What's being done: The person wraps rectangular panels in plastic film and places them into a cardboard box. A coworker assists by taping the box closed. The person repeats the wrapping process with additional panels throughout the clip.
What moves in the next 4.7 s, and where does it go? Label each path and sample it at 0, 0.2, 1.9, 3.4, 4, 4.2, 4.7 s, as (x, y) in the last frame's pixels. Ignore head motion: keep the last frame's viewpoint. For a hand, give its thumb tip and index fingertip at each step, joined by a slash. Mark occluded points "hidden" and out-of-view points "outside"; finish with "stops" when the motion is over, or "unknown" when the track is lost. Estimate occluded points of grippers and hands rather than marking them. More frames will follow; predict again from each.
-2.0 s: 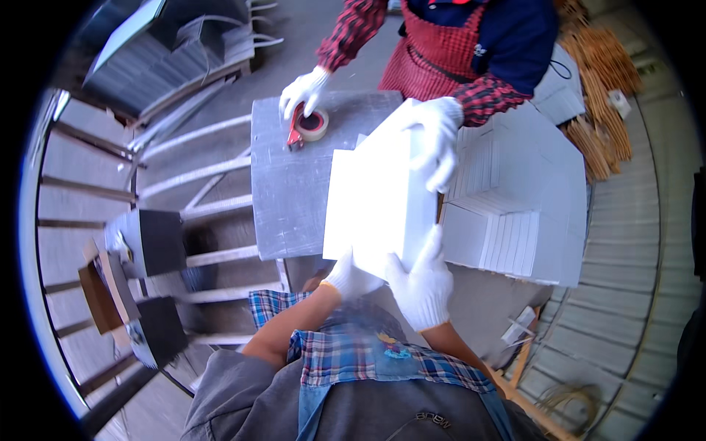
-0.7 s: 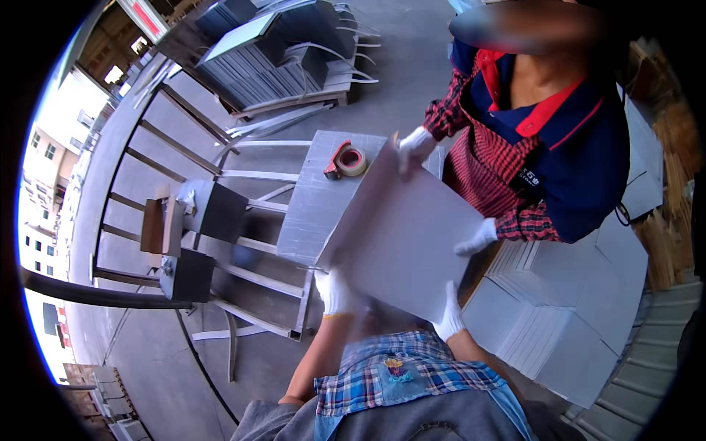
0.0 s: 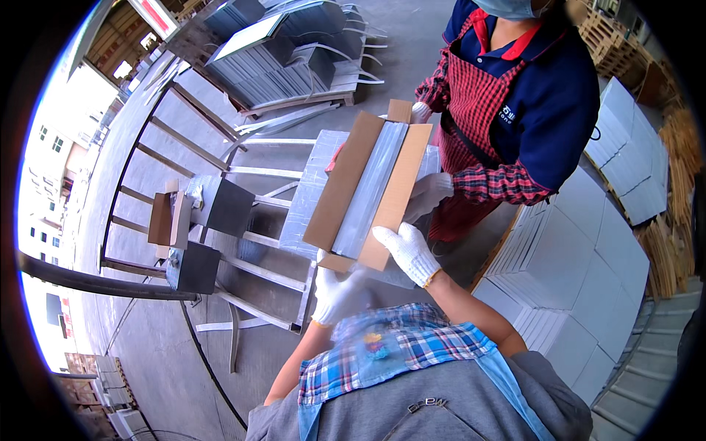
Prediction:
flat white cardboard box: (370, 193) (368, 198) (369, 227) (371, 196) (352, 201) stops
left hand: (365, 267)/(335, 237) (338, 264)/(330, 233) (339, 266)/(337, 244) (362, 229)/(338, 216) (349, 220)/(326, 212) stops
right hand: (374, 231)/(378, 235) (378, 235)/(378, 239) (364, 268)/(367, 244) (361, 201)/(387, 180) (350, 211)/(372, 185) (353, 217)/(367, 188) (326, 219)/(322, 200)

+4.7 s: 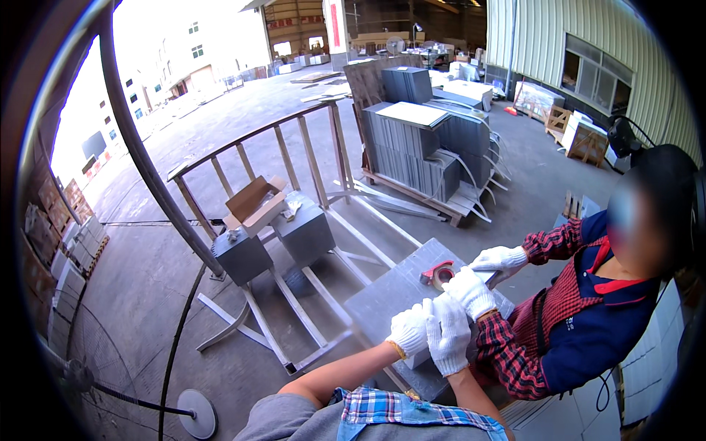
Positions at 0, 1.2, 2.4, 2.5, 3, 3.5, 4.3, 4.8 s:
left hand: (435, 324)/(425, 311) (433, 338)/(422, 325) (438, 337)/(428, 323) (439, 336)/(428, 322) (444, 329)/(430, 315) (441, 332)/(427, 319) (434, 347)/(422, 332) (440, 340)/(427, 326)
right hand: (433, 316)/(439, 302) (425, 309)/(427, 310) (430, 309)/(431, 309) (430, 308)/(431, 308) (433, 302)/(433, 300) (429, 307)/(429, 305) (423, 321)/(424, 318) (430, 314)/(430, 312)

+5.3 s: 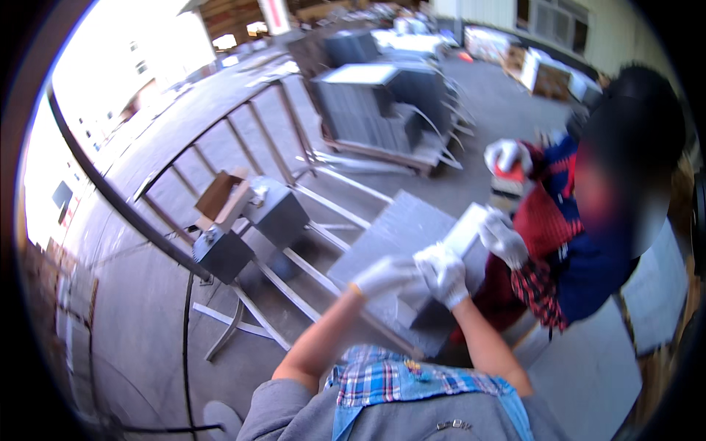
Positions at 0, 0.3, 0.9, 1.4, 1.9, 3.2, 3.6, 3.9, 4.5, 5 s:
flat white cardboard box: (455, 259) (447, 253) (446, 266) (447, 285) (450, 284) (454, 275) (457, 285) (449, 271) (449, 293) (450, 295)
left hand: (415, 274)/(416, 268) (429, 214)/(429, 212) (493, 231)/(499, 232) (497, 222)/(502, 224) (499, 218)/(504, 222) (501, 218)/(505, 223) (505, 217)/(507, 224) (499, 210)/(499, 221) (453, 295)/(459, 292) (467, 288)/(467, 283)
right hand: (417, 263)/(418, 263) (416, 265)/(417, 259) (421, 275)/(426, 260) (425, 362)/(421, 358) (385, 369)/(386, 370) (381, 391)/(390, 389) (417, 344)/(442, 352) (417, 283)/(461, 287) (422, 297)/(443, 308) (421, 300)/(443, 309)

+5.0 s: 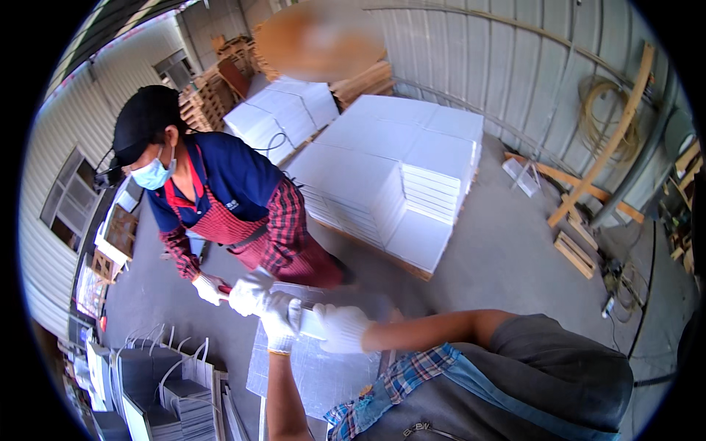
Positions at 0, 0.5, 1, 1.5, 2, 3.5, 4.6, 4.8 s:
flat white cardboard box: (309, 314) (299, 308) (293, 311) (311, 297) (346, 279) (383, 264) stops
left hand: (296, 301)/(293, 302) (319, 343)/(319, 341) (331, 331)/(335, 327) (336, 334)/(344, 334) (344, 318)/(354, 330) (374, 291)/(383, 295) (367, 280)/(372, 286) (369, 281)/(372, 287)
right hand: (324, 339)/(325, 316) (327, 337)/(329, 306) (321, 336)/(320, 304) (334, 300)/(334, 272) (361, 244)/(376, 247) (406, 225)/(417, 230) (411, 248)/(417, 253) (412, 248)/(415, 255)

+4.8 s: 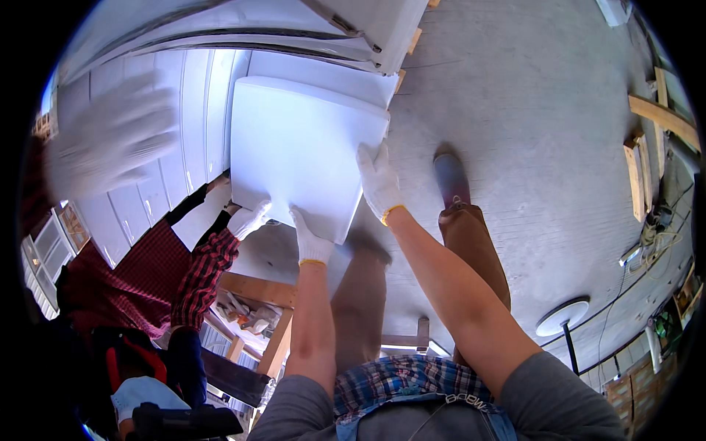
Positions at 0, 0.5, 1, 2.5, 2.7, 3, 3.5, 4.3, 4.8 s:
flat white cardboard box: (307, 154) (303, 131) (352, 118) stops
left hand: (292, 208)/(305, 196) (292, 187)/(307, 177) (437, 286)/(439, 285) (444, 372)/(456, 359) (459, 358)/(469, 347) (442, 386)/(446, 380) (444, 384)/(449, 377) (401, 379)/(402, 383) (402, 380)/(402, 381)
right hand: (361, 147)/(375, 139) (362, 121)/(373, 132) (442, 240)/(449, 231) (358, 272)/(362, 263) (342, 298)/(344, 297) (345, 336)/(349, 333) (357, 335)/(359, 338) (407, 385)/(408, 375) (409, 385)/(410, 376)

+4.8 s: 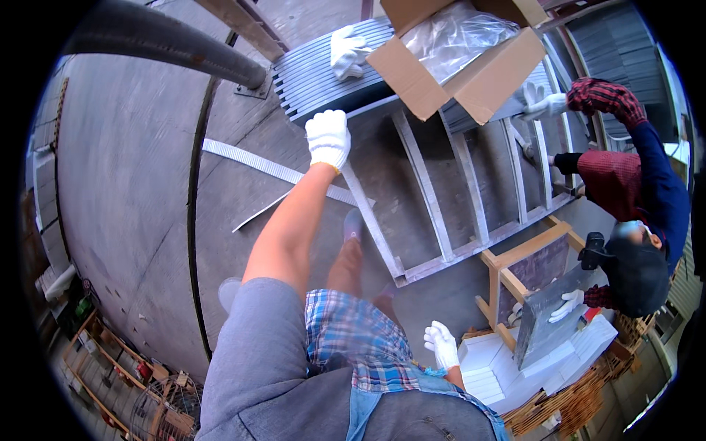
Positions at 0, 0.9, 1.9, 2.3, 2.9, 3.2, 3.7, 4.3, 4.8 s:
gray square panel: (370, 110) (387, 126) (429, 308) (485, 349) (521, 341) (525, 341) (534, 344) stops
open brown carton of plastic film: (458, 50) (464, 30) stops
left hand: (343, 126)/(339, 121) (354, 148)/(350, 142) (409, 329)/(411, 321) (486, 353)/(479, 344) (532, 329)/(535, 314) (528, 331)/(536, 317) (511, 333)/(538, 319) (510, 329)/(536, 316) (508, 326)/(534, 315)
right hand: (434, 329)/(433, 323) (452, 56)/(432, 57) (467, 306)/(454, 305) (492, 361)/(483, 357) (506, 361)/(498, 355) (509, 360)/(501, 355) (530, 352)/(530, 357) (546, 339)/(549, 344) (545, 336)/(548, 341)

